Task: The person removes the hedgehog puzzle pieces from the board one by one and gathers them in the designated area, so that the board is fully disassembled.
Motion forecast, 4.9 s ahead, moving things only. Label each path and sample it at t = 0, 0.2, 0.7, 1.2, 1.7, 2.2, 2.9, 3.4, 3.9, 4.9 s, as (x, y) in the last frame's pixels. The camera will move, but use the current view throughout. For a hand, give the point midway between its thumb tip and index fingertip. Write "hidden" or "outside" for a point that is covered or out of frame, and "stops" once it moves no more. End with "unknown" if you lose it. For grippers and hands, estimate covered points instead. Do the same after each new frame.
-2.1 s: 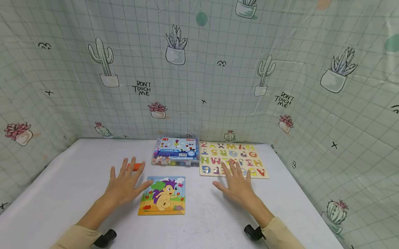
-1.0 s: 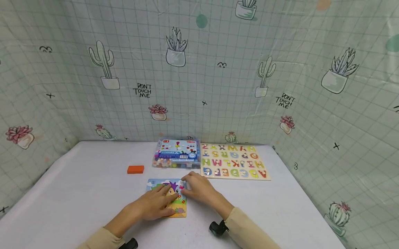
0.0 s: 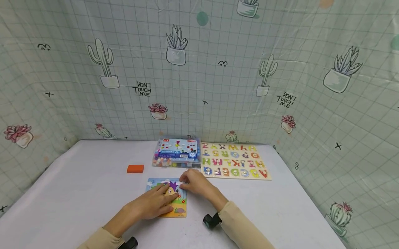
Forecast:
jigsaw piece with pink butterfly and cloud: (180, 185) (179, 185) (178, 185) (178, 184) (179, 184) (189, 186) (221, 187) (228, 187) (229, 187) hidden
right hand: (182, 183) (182, 182) (182, 181) (182, 180) (183, 180) (193, 179) (224, 181) (231, 180) (232, 179) (207, 181)

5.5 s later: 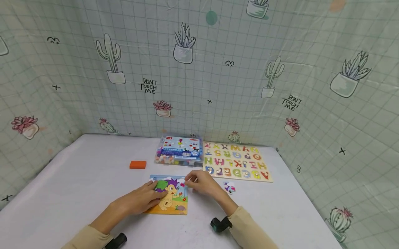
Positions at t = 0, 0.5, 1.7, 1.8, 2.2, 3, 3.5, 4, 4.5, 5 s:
jigsaw piece with purple hair and green treetop: (170, 183) (170, 183) (169, 183) (169, 183) (169, 182) (168, 181) (189, 182) (209, 184) (216, 185) (217, 186)
right hand: (187, 181) (179, 181) (178, 182) (178, 182) (178, 181) (179, 179) (199, 180) (218, 181) (226, 183) (226, 181)

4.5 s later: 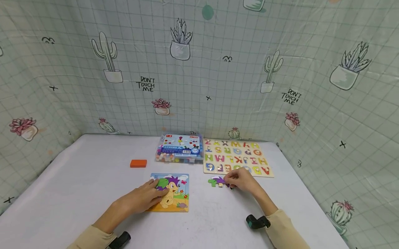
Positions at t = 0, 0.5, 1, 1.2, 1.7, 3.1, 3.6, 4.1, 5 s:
jigsaw piece with blue sky and tree edge: (158, 179) (158, 179) (158, 179) (158, 179) (158, 179) (157, 179) (157, 179) (158, 180) (185, 177)
left hand: (168, 195) (168, 195) (168, 195) (168, 195) (173, 203) stops
right hand: (226, 179) (227, 177) (215, 178) (206, 178) (181, 180) (166, 176) (165, 176) (164, 176) (190, 172)

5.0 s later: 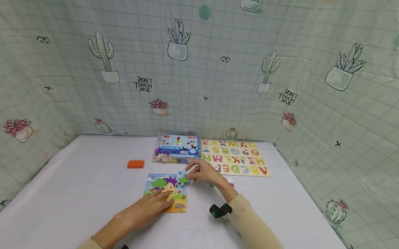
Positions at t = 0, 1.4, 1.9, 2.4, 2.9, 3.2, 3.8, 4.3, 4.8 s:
jigsaw piece with blue sky and tree edge: (183, 178) (204, 183) stops
jigsaw piece with hedgehog snout and flowers: (179, 192) (179, 192) (179, 192) (179, 192) (178, 192) (178, 192) (178, 192) (179, 190) (206, 190)
right hand: (187, 173) (207, 176) (197, 180) (183, 186) (179, 188) (178, 188) (178, 187) (184, 181) (210, 184)

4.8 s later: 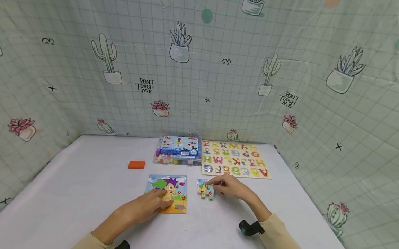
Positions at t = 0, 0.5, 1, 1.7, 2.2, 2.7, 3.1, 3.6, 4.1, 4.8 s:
jigsaw piece with hedgehog snout and flowers: (206, 192) (228, 197) stops
jigsaw piece with hedgehog's tan body: (168, 194) (168, 194) (168, 194) (168, 194) (168, 194) (168, 194) (165, 194) (165, 192) (167, 192) (181, 195)
left hand: (170, 206) (170, 206) (170, 207) (167, 206) (161, 206) stops
right hand: (210, 185) (231, 190) (233, 189) (221, 186) (192, 187) (173, 186) (170, 184) (170, 183) (171, 181) (186, 183)

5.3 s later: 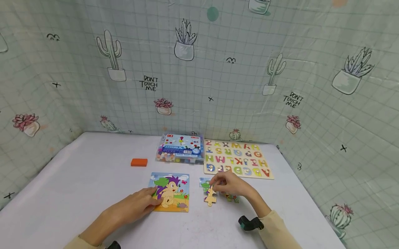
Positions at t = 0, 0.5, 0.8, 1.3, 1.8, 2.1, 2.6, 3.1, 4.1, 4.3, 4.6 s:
jigsaw piece with hedgehog's tan body: (210, 196) (218, 196) stops
jigsaw piece with purple spines and red flower: hidden hidden hidden hidden (155, 191) (155, 191) (155, 191) (156, 190) (160, 185) (171, 184) (188, 185)
left hand: (162, 204) (162, 204) (161, 204) (162, 204) (167, 209) (175, 214) (174, 217) (174, 217) (176, 219) stops
right hand: (213, 186) (220, 186) (221, 186) (220, 184) (203, 184) (186, 186) (167, 187) (165, 186) (168, 180) (177, 180) (194, 180)

